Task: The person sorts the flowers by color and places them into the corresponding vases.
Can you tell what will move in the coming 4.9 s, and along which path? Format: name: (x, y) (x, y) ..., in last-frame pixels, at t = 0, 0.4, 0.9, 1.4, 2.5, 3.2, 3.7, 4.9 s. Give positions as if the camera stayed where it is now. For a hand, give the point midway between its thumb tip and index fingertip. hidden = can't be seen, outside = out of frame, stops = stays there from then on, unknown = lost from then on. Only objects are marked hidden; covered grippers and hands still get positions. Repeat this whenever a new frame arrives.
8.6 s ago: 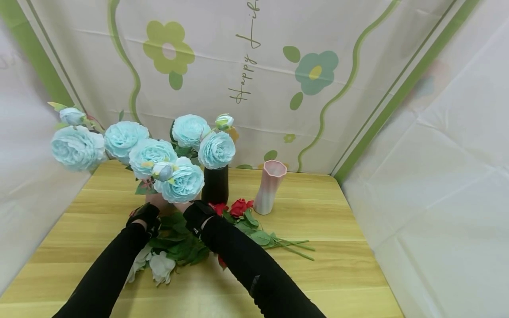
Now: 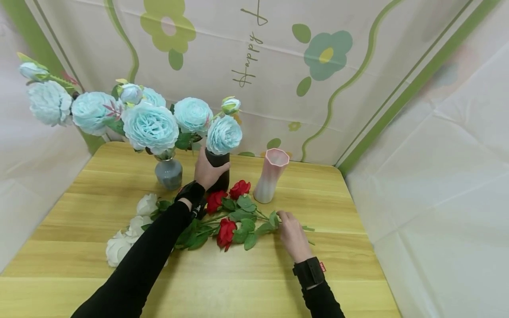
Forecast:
red rose: (251, 206) (257, 203) (258, 194) (285, 168) (338, 175) (316, 159) (305, 153) (228, 109)
right hand: (281, 221) (285, 219) (291, 217) (301, 201) (294, 180) (277, 157) (267, 147) (221, 148)

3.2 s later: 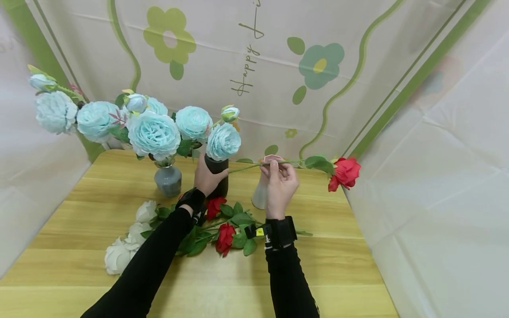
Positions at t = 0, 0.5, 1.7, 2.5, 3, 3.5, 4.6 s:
red rose: (313, 164) (302, 158) (226, 117) hidden hidden hidden hidden
right hand: (275, 163) (264, 154) (220, 154) (240, 187) (253, 209) (274, 228) (277, 239)

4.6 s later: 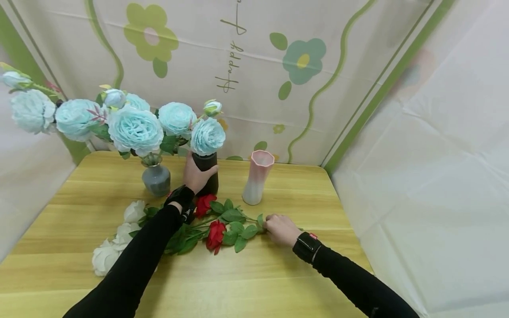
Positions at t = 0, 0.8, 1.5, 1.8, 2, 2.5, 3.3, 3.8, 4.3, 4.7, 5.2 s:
red rose: (235, 233) (239, 242) (244, 220) (248, 207) (250, 202) (272, 175) (293, 149) (298, 142) (282, 128) (270, 116) (247, 113)
right hand: (267, 234) (269, 233) (273, 224) (270, 219) (269, 214) (267, 201) (266, 176) (264, 163) unknown

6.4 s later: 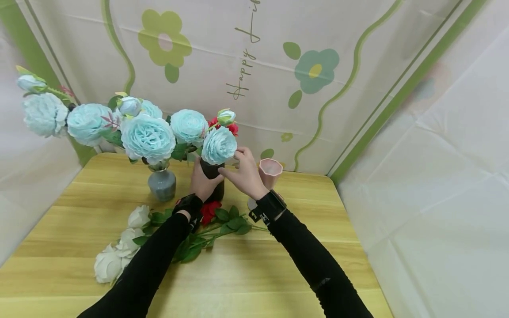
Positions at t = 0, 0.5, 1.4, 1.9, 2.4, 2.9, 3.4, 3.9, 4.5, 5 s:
red rose: (229, 219) (229, 219) (229, 219) (232, 222) (233, 220) (240, 222) (252, 206) (267, 186) (311, 161) (322, 155)
right hand: (220, 162) (238, 194) (260, 232) (261, 232) (260, 230) (267, 229) (276, 218) (271, 208) (278, 182) (282, 163)

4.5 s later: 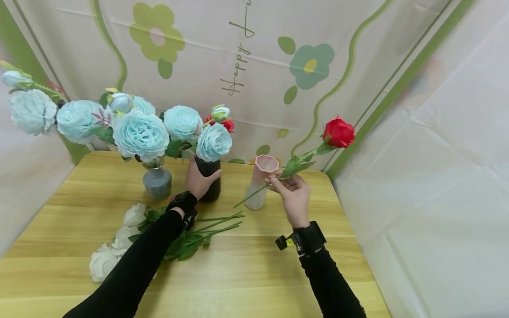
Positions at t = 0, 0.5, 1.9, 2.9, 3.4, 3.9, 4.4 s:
red rose: (306, 157) (317, 151) (280, 135) (263, 139) (255, 129) (250, 107) (238, 99)
right hand: (274, 178) (277, 160) (237, 148) (223, 152) (222, 149) (222, 139) (217, 141)

